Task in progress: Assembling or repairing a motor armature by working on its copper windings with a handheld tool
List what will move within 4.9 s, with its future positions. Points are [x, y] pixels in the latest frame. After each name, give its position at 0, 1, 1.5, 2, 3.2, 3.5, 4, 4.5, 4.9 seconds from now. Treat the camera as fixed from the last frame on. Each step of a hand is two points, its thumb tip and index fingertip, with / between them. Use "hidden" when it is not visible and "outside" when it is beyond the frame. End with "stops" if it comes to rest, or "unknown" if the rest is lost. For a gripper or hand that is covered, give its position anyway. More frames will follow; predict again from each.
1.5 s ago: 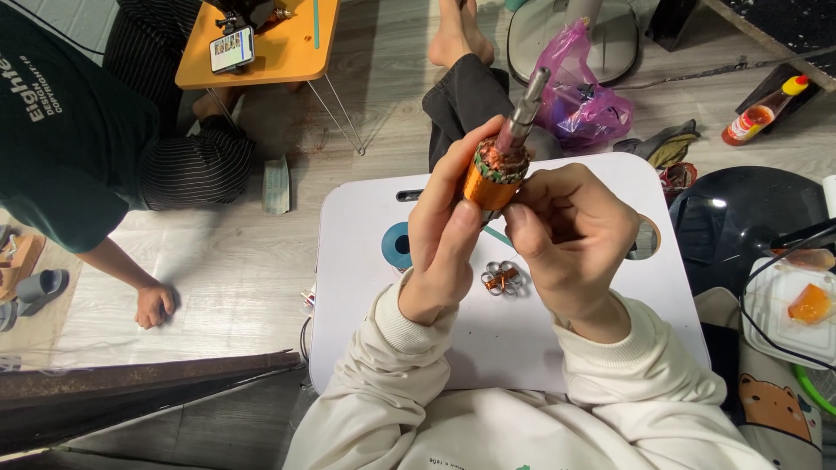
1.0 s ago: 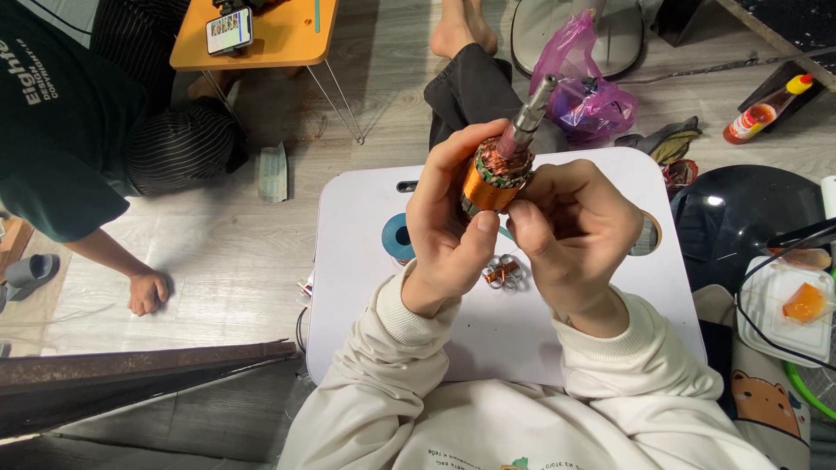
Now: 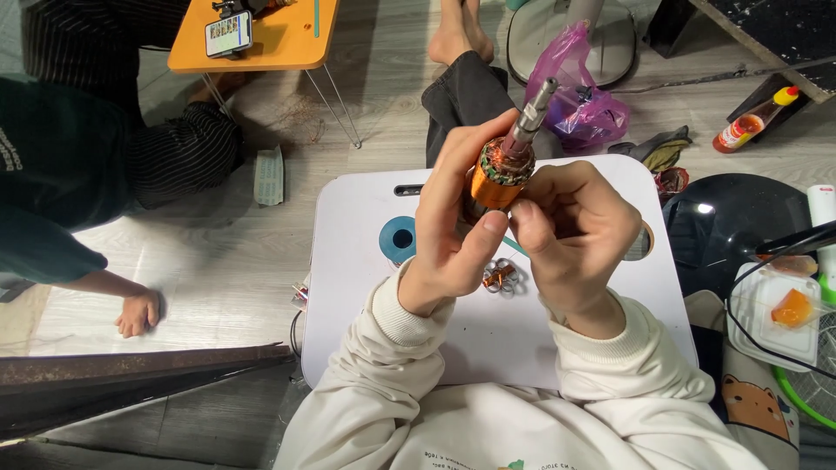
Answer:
copper-wound motor armature: [503, 168] [502, 169] [497, 185] [518, 163] [494, 171] [500, 166] [498, 169] [510, 166] [505, 163]
left hand: [505, 215]/[511, 123] [499, 212]/[502, 121] [506, 227]/[501, 141] [493, 197]/[512, 124] [497, 217]/[494, 127] [487, 217]/[500, 124] [496, 216]/[501, 127] [510, 198]/[497, 119] [489, 193]/[501, 114]
right hand: [522, 211]/[527, 195] [525, 205]/[530, 184] [522, 212]/[528, 195] [528, 203]/[535, 191] [509, 205]/[519, 202] [515, 203]/[523, 199] [510, 198]/[517, 203] [517, 195]/[522, 197] [517, 197]/[525, 196]

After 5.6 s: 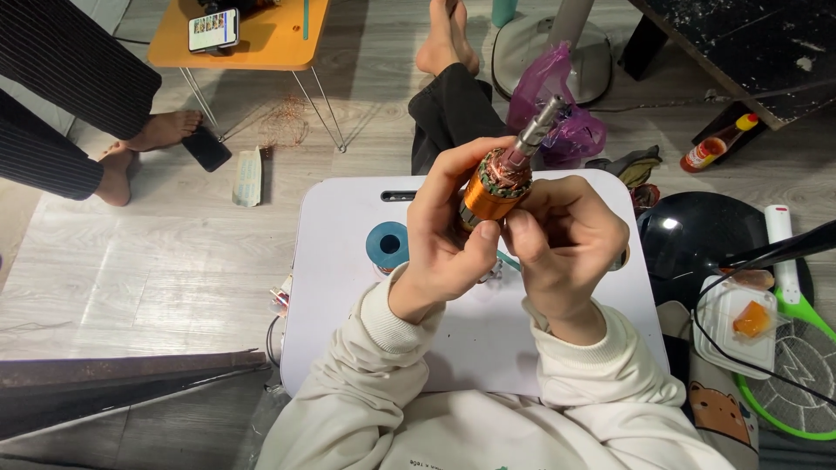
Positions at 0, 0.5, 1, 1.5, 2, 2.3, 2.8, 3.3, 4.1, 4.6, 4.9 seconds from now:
copper-wound motor armature: [498, 184] [513, 171] [508, 175] [513, 180] [511, 172] [508, 175] [504, 181] [497, 181] [499, 183] stops
left hand: [504, 227]/[501, 146] [495, 206]/[509, 126] [507, 225]/[516, 136] [505, 211]/[522, 138] [483, 190]/[512, 127] [503, 205]/[506, 126] [499, 214]/[501, 136] [494, 209]/[495, 133] [494, 212]/[494, 142] [499, 215]/[503, 146] [501, 213]/[505, 147]
right hand: [511, 212]/[520, 213] [515, 202]/[520, 205] [518, 208]/[521, 209] [515, 204]/[516, 205] [515, 201]/[517, 201] [517, 202]/[517, 198] [498, 223]/[507, 215] [501, 223]/[507, 222] [494, 220]/[501, 208] [501, 221]/[510, 223] [494, 220]/[502, 213]

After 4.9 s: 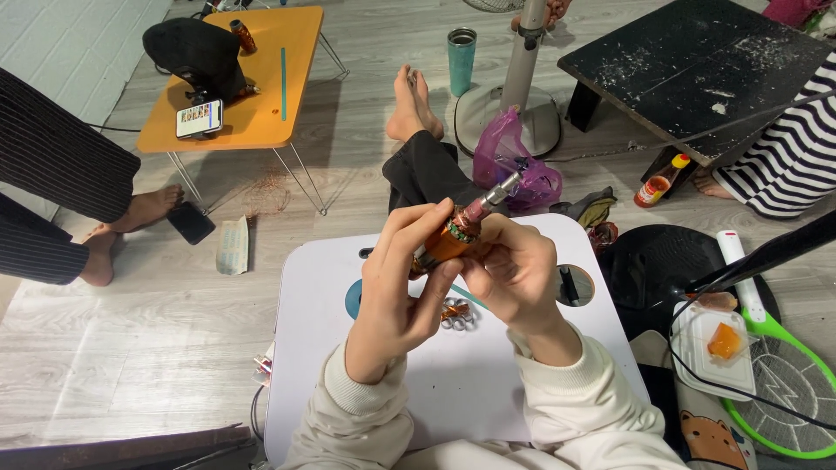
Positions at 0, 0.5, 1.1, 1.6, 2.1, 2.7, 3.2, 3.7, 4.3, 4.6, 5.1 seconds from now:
copper-wound motor armature: [455, 235] [458, 234] [468, 235] [468, 233] [476, 231] [466, 207] [467, 225] [416, 224] [431, 223] [446, 219] [444, 233]
bundle of metal rings wrapped in copper wire: [455, 313] [459, 315] [455, 322] [449, 330] hidden hidden hidden [443, 292] [454, 309] [461, 319] [451, 321]
left hand: [456, 258]/[451, 202] [458, 253]/[452, 199] [461, 252]/[459, 209] [456, 252]/[458, 211] [455, 247]/[456, 206] [457, 231]/[436, 192] [456, 244]/[433, 208] [426, 243]/[398, 193] [429, 249]/[422, 194] [426, 246]/[437, 192] [437, 270]/[440, 199]
right hand: [455, 264]/[462, 257] [459, 261]/[466, 260] [467, 258]/[468, 254] [466, 242]/[457, 247] [475, 233]/[470, 246] [480, 240]/[480, 251] [478, 224]/[476, 233] [461, 235]/[452, 223] [448, 260]/[448, 260] [462, 261]/[464, 260] [460, 263]/[466, 259]

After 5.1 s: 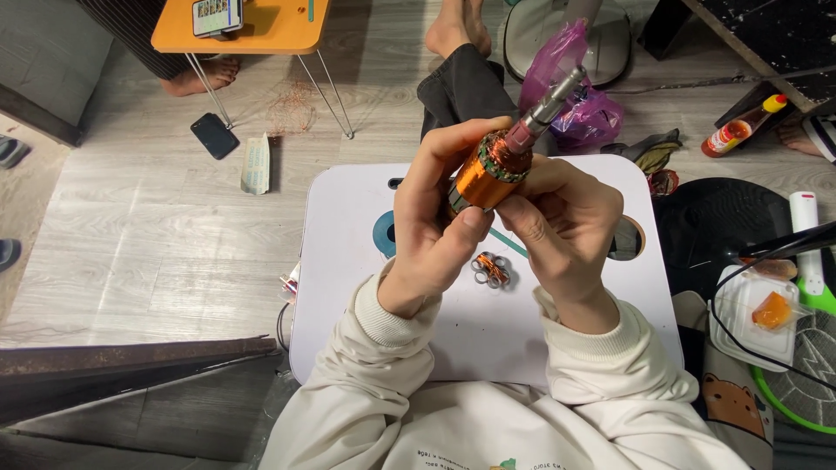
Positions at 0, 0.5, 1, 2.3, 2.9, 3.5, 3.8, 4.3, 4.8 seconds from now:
copper-wound motor armature: [494, 168] [521, 151] [522, 146] [513, 158] [528, 153] [511, 164] [514, 163] [516, 164] [515, 156]
bundle of metal rings wrapped in copper wire: [491, 269] [494, 274] [490, 271] [489, 269] [494, 276] [493, 265] [489, 268] [492, 262] [485, 246]
left hand: [484, 211]/[494, 126] [501, 190]/[511, 112] [505, 192]/[516, 113] [495, 206]/[509, 120] [506, 191]/[519, 117] [499, 208]/[506, 124] [483, 208]/[506, 121] [482, 196]/[506, 121] [489, 189]/[512, 116]
right hand: [506, 206]/[513, 202] [524, 191]/[532, 185] [526, 190]/[530, 185] [518, 198]/[526, 186] [522, 192]/[529, 194] [513, 201]/[521, 187] [519, 203]/[526, 188] [523, 204]/[533, 191] [524, 195]/[528, 183]

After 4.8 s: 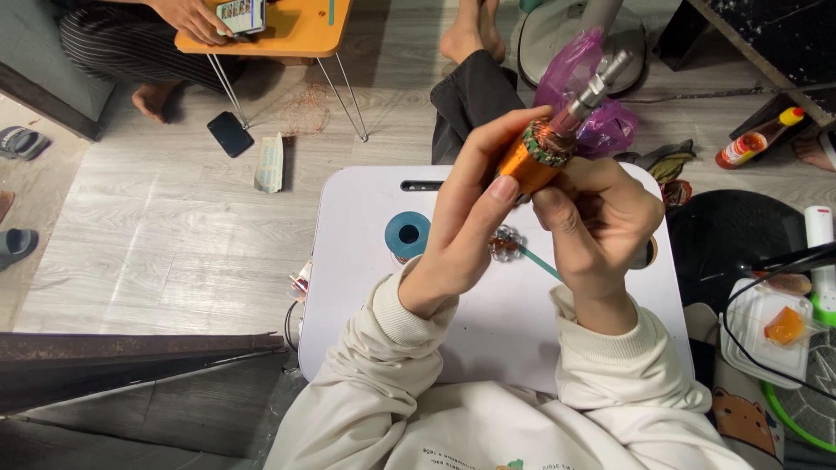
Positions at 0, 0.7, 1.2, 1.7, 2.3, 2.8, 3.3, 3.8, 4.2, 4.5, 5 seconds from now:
copper-wound motor armature: [539, 154] [527, 161] [534, 160] [537, 162] [527, 174] [518, 160] [526, 175] [543, 160] [535, 164] [541, 163] [530, 156]
left hand: [513, 185]/[538, 114] [519, 184]/[530, 124] [524, 203]/[537, 118] [520, 207]/[536, 121] [500, 206]/[517, 130] [501, 198]/[502, 119] [505, 211]/[533, 128] [515, 178]/[549, 122] [520, 202]/[537, 125] [531, 202]/[544, 125] [512, 186]/[535, 115]
right hand: [546, 193]/[550, 182] [534, 200]/[542, 190] [542, 196]/[547, 183] [539, 201]/[548, 193] [533, 211]/[539, 195] [541, 208]/[550, 208] [541, 211]/[549, 197] [533, 202]/[548, 193] [533, 202]/[546, 193] [550, 199]/[564, 199] [542, 199]/[549, 184]

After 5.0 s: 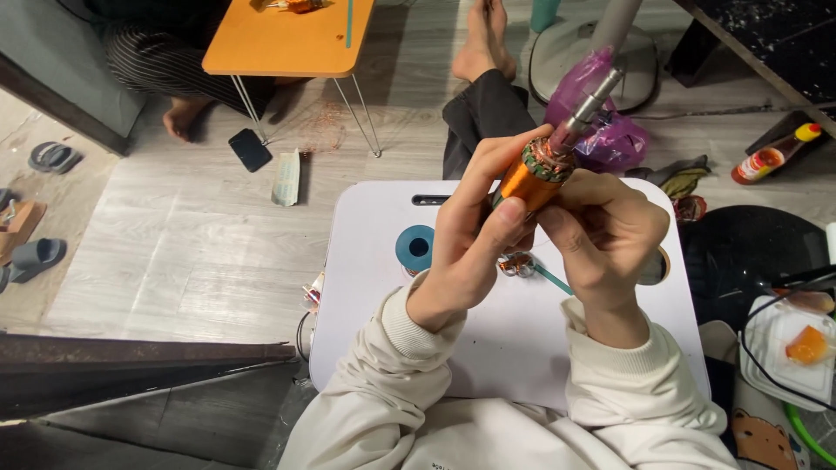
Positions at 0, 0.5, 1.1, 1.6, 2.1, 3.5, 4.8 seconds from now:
copper-wound motor armature: [537, 174] [543, 176] [542, 172] [539, 175] [540, 177] [542, 175] [502, 161]
bundle of metal rings wrapped in copper wire: [516, 264] [524, 260] [535, 262] [538, 263] [522, 280] [514, 281] [543, 286]
left hand: [519, 203]/[541, 135] [517, 214]/[550, 136] [539, 213]/[551, 137] [518, 201]/[551, 138] [515, 207]/[543, 134] [527, 223]/[544, 138] [495, 201]/[501, 120]
right hand: [549, 215]/[556, 201] [544, 215]/[554, 197] [542, 211]/[548, 198] [542, 214]/[548, 195] [542, 217]/[551, 201] [542, 213]/[548, 200] [540, 208]/[542, 211]

